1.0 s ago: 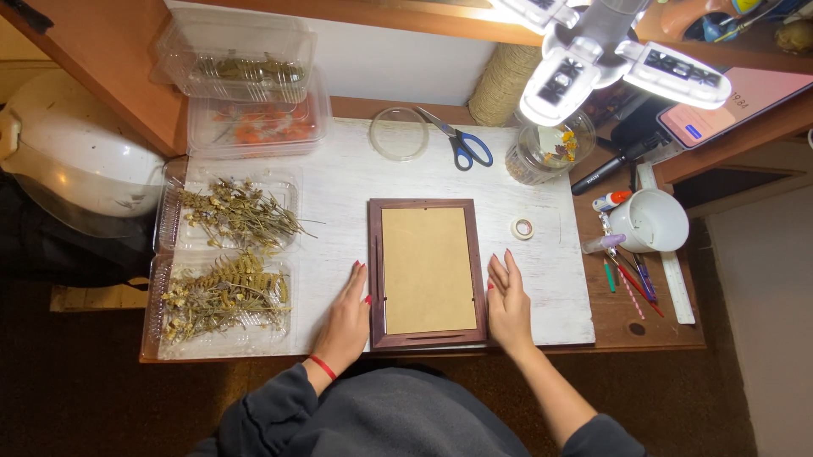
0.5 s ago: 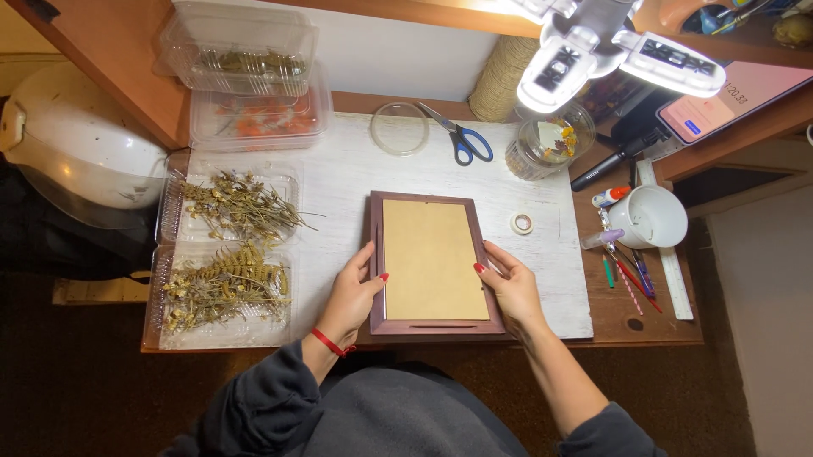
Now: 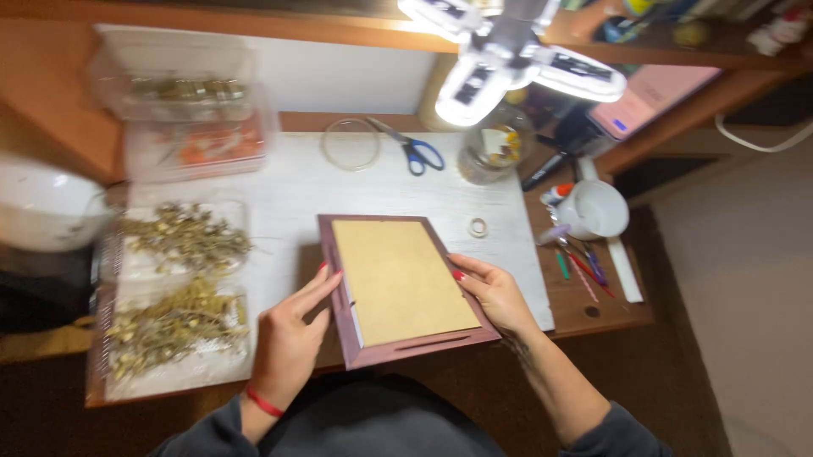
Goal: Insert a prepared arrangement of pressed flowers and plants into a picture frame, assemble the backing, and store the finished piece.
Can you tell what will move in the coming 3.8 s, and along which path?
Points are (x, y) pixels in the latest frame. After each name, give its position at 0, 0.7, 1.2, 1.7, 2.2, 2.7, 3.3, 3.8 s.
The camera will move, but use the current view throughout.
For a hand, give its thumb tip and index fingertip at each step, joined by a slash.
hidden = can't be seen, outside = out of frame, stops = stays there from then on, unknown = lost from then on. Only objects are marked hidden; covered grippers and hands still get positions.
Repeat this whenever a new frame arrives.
dark wooden picture frame with pressed flowers: (401, 286) (321, 348) outside outside outside outside outside outside
left hand: (324, 310)/(336, 272) (284, 392)/(293, 375) outside outside outside outside outside unknown
right hand: (461, 277)/(450, 259) (411, 302)/(385, 287) (173, 313)/(151, 333) outside outside outside outside outside

